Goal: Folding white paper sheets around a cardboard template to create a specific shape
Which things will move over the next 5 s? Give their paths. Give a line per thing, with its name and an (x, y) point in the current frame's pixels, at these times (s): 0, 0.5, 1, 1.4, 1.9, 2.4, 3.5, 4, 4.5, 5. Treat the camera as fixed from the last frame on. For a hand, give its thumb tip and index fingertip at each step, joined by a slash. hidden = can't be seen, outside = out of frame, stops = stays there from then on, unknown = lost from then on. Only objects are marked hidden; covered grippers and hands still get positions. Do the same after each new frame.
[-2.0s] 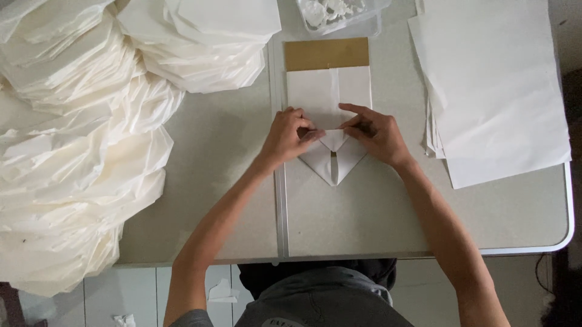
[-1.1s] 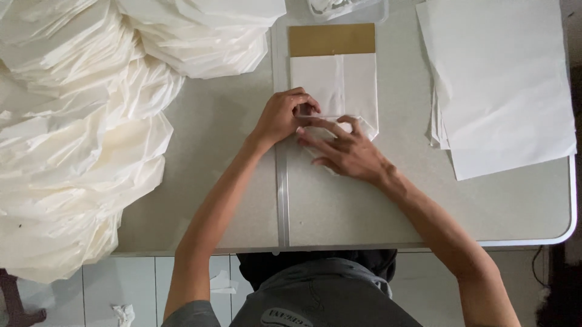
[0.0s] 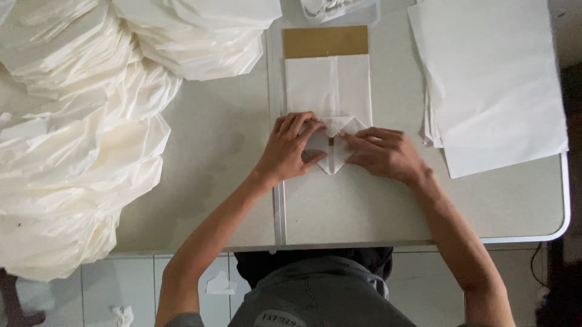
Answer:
left hand: (325, 155)/(322, 126) (323, 145)/(324, 127) (337, 178)/(324, 159) (335, 170)/(330, 168) (323, 149)/(317, 146) (315, 159)/(317, 149) (305, 133)/(303, 128) (313, 133)/(306, 127) stops
right hand: (349, 150)/(341, 140) (344, 170)/(334, 171) (350, 150)/(342, 129) (343, 146)/(336, 130) (339, 156)/(339, 152) (343, 159)/(331, 155) (310, 166)/(296, 141) (313, 206)/(311, 148) (352, 127)/(354, 92) (328, 158)/(339, 99)

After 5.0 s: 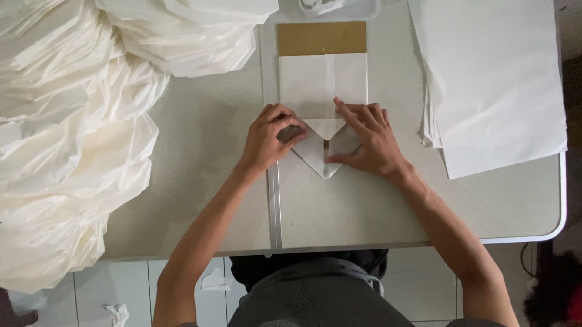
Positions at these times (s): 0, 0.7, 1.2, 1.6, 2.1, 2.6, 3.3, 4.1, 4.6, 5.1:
left hand: (306, 137)/(300, 128) (306, 133)/(303, 128) (308, 134)/(307, 134) (308, 132)/(306, 133) (305, 141)/(322, 136) (316, 148)/(322, 138) (313, 140)/(321, 138) (316, 157)/(317, 147) (310, 173)/(309, 152) (313, 157)/(307, 149)
right hand: (326, 160)/(337, 99) (360, 137)/(347, 110) (335, 158)/(326, 128) (326, 186)/(313, 149) (331, 179)/(313, 181) (330, 179)/(311, 181) (333, 173)/(328, 170) (337, 165)/(322, 146) (342, 161)/(329, 141) (339, 156)/(334, 123)

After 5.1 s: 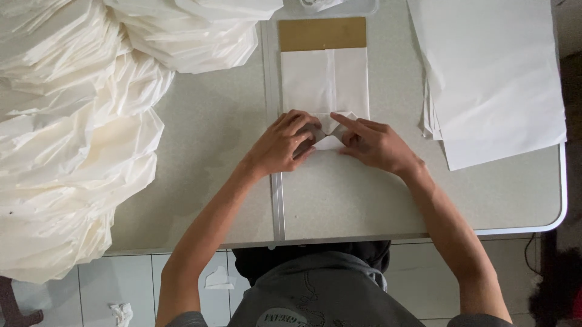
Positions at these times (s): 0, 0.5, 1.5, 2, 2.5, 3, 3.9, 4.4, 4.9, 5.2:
left hand: (315, 149)/(310, 141) (314, 153)/(300, 151) (327, 145)/(324, 129) (326, 156)/(321, 123) (316, 158)/(323, 121) (322, 157)/(322, 124) (328, 155)/(323, 127) (324, 161)/(326, 127) (313, 158)/(324, 129) (315, 157)/(324, 128)
right hand: (341, 148)/(335, 114) (339, 147)/(334, 113) (329, 140)/(333, 106) (324, 164)/(320, 145) (325, 169)/(323, 150) (345, 136)/(348, 117) (315, 21)/outside (353, 149)/(343, 149) (350, 153)/(339, 150) (325, 174)/(323, 155)

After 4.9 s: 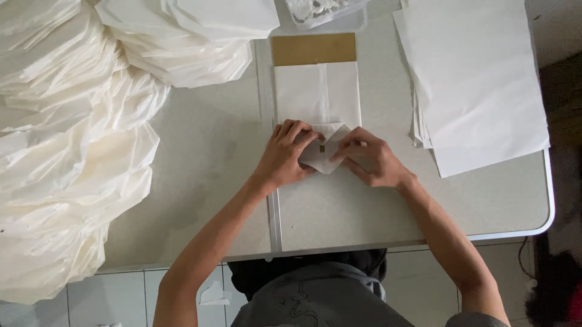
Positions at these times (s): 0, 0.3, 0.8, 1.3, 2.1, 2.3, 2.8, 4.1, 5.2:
left hand: (309, 168)/(318, 139) (310, 167)/(318, 139) (322, 162)/(317, 139) (317, 147)/(316, 139) (314, 156)/(319, 120) (311, 156)/(317, 121) (316, 146)/(312, 128) (318, 142)/(313, 137) (315, 151)/(316, 135)
right hand: (345, 162)/(334, 159) (321, 184)/(318, 165) (334, 169)/(331, 137) (333, 154)/(331, 125) (323, 148)/(334, 94) (325, 148)/(337, 96) (322, 146)/(328, 105) (338, 130)/(352, 93) (320, 151)/(327, 104)

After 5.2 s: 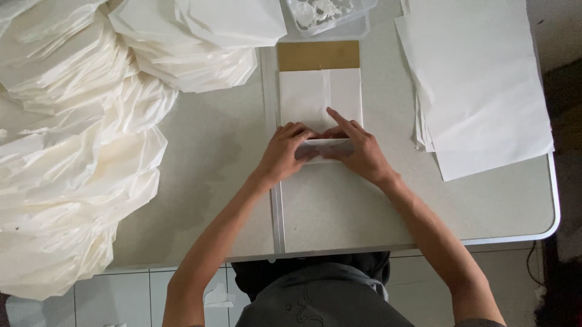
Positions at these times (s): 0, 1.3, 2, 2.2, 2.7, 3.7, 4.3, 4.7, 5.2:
folded white paper bag: (321, 114) (328, 122) (327, 106) (328, 108) (356, 101) (366, 69) (331, 98) (305, 107) (293, 115)
brown cardboard template: (318, 55) (307, 74) (257, 103) (258, 105) (265, 103) (316, 134) (336, 156) stops
left hand: (318, 154)/(318, 138) (295, 164)/(301, 161) (272, 119)/(254, 141) (270, 119)/(258, 142) (257, 111)/(241, 137) (279, 121)/(259, 91) (322, 147)/(321, 123) (311, 140)/(314, 147) (318, 154)/(321, 156)
right hand: (323, 154)/(329, 108) (351, 180)/(345, 167) (382, 106)/(387, 84) (374, 108)/(397, 78) (404, 93)/(423, 63) (379, 122)/(387, 113) (360, 119)/(367, 83) (333, 145)/(333, 107) (328, 153)/(324, 133)

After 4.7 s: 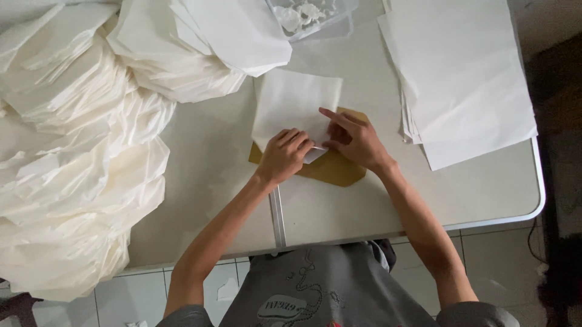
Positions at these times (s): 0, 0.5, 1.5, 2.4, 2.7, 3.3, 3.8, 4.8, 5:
folded white paper bag: (296, 112) (285, 120) (281, 129) (280, 129) (277, 119) (277, 117) (278, 117) (283, 124) (282, 124)
left hand: (304, 142)/(307, 148) (311, 155)/(314, 156) (310, 161)/(315, 160) (302, 158)/(313, 144) (317, 142)/(321, 130) (322, 142)/(317, 135) (322, 144)/(319, 133) (318, 149)/(316, 132) (316, 149)/(317, 133)
right hand: (324, 146)/(321, 111) (320, 153)/(315, 135) (321, 134)/(323, 105) (320, 90)/(324, 68) (332, 120)/(336, 90) (330, 137)/(329, 101) (326, 147)/(324, 113) (328, 138)/(337, 99) (335, 126)/(350, 83)

